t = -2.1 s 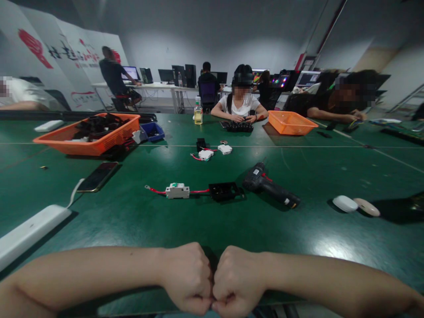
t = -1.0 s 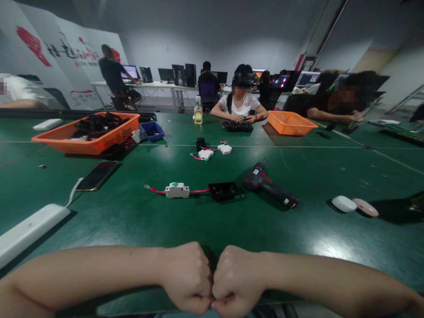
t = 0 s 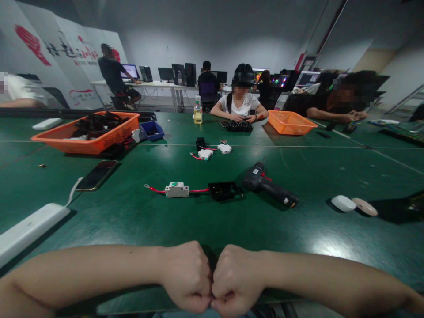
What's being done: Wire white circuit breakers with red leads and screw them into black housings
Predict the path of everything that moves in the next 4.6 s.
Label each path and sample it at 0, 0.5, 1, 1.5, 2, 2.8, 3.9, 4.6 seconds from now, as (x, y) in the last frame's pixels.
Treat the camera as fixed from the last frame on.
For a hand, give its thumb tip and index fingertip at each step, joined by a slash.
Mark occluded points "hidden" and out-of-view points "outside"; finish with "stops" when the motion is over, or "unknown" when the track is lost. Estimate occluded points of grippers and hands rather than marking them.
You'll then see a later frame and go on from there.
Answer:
left hand: (208, 300)/(196, 294) (209, 299)/(195, 295) (209, 299)/(196, 294) (208, 300)/(195, 294) (208, 300)/(196, 293) (208, 299)/(196, 293) (210, 199)/(212, 192) (205, 196)/(215, 189)

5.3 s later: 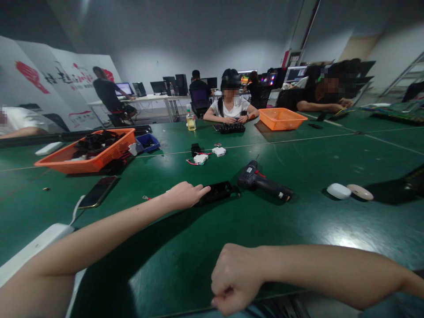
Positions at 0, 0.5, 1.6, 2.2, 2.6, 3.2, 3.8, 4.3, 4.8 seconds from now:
white circuit breaker with red leads: hidden (170, 195) (165, 198) (144, 196) (149, 201) (156, 199) stops
black plastic housing: (218, 192) (218, 191) (207, 177) (175, 168) (170, 167) (170, 166) (171, 165) (159, 164) (158, 165)
left hand: (198, 197)/(209, 190) (208, 203)/(208, 190) (203, 188)/(198, 182) (174, 175)/(167, 177) (168, 171)/(162, 174) (167, 168)/(163, 173) (173, 171)/(171, 161) (161, 171)/(160, 162) (159, 174)/(157, 162)
right hand: (216, 307)/(231, 296) (216, 308)/(230, 297) (216, 306)/(230, 297) (216, 306)/(231, 296) (216, 307)/(231, 296) (215, 306)/(231, 296) (215, 305)/(230, 295) (215, 253)/(225, 254) (230, 184)/(231, 180)

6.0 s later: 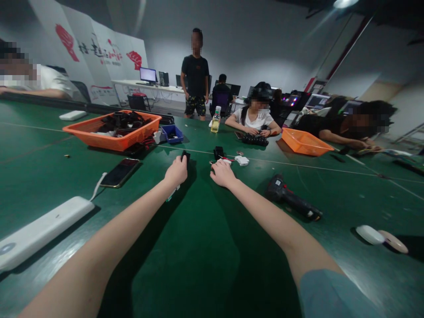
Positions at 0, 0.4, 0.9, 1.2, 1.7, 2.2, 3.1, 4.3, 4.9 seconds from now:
red lead wire: (212, 166) (220, 177) (229, 209) (233, 212) stops
white circuit breaker: (227, 163) (227, 163) (227, 163) (227, 163) (227, 163) (227, 163) (223, 164) (232, 196) (232, 196)
red lead wire: (231, 160) (231, 160) (231, 160) (231, 160) (231, 160) (231, 160) (231, 160) hidden (238, 183)
left hand: (185, 168)/(186, 155) (186, 169)/(187, 157) (186, 169)/(187, 157) (185, 170)/(187, 157) (184, 168)/(182, 158) (182, 167)/(177, 158) (181, 167)/(181, 155) (181, 173)/(183, 155) (182, 170)/(185, 157)
right hand: (212, 171)/(212, 169) (224, 178)/(222, 177) (236, 216)/(233, 214) (225, 178)/(224, 175) (212, 165)/(210, 166) (232, 206)/(230, 206) (222, 169)/(222, 163) (227, 167)/(225, 162) (239, 186)/(237, 186)

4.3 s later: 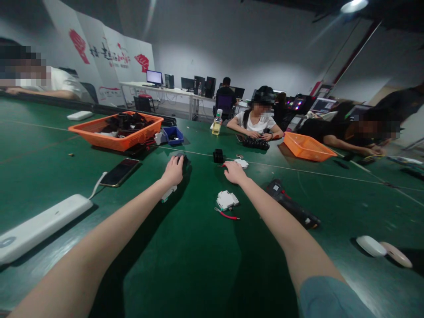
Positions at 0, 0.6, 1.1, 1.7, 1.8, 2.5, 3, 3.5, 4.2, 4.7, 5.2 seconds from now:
black plastic housing: (182, 160) (182, 161) (184, 164) (185, 164) (185, 164) (185, 164) (187, 167) stops
red lead wire: hidden (235, 186) (238, 211) (236, 215) (236, 216) (235, 215) (235, 215) (234, 215) (233, 216) (235, 216) (243, 216)
left hand: (179, 173)/(182, 156) (180, 170)/(184, 158) (182, 171)/(185, 159) (188, 170)/(187, 159) (188, 168)/(187, 159) (183, 168)/(187, 160) (191, 169)/(189, 163) (193, 170)/(191, 163) (194, 170)/(194, 162) (194, 171)/(194, 166) (191, 170)/(191, 169)
right hand: (226, 170)/(223, 164) (235, 189)/(234, 189) (241, 210)/(235, 207) (241, 209)/(234, 208) (241, 210)/(234, 208) (240, 210)/(235, 210) (240, 210)/(235, 210) (240, 210)/(235, 210) (240, 210)/(235, 210) (240, 210)/(234, 210) (223, 166)/(222, 163)

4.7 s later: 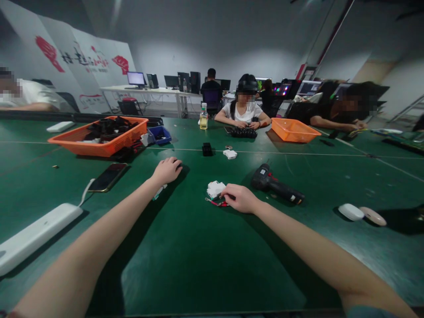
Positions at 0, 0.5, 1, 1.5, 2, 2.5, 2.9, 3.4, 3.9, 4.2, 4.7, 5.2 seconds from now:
black plastic housing: (177, 166) (179, 166) (181, 166) (180, 170) (177, 169) (177, 169) (172, 173) (166, 174) stops
black plastic housing: (207, 149) (207, 149) (205, 150) (223, 168) (236, 185) stops
left hand: (182, 167)/(182, 162) (178, 167)/(179, 165) (179, 168)/(176, 168) (177, 169)/(176, 170) (182, 171)/(180, 170) (182, 170)/(180, 171) (175, 179)/(176, 178) (166, 193)/(170, 185) (165, 194)/(169, 185) (165, 196)/(169, 186) (164, 192)/(170, 187) (168, 188)/(172, 174)
right hand: (226, 196)/(222, 197) (209, 158)/(208, 156) (201, 153)/(204, 149) (219, 170)/(221, 167) (239, 191)/(239, 187) (240, 191)/(239, 181) stops

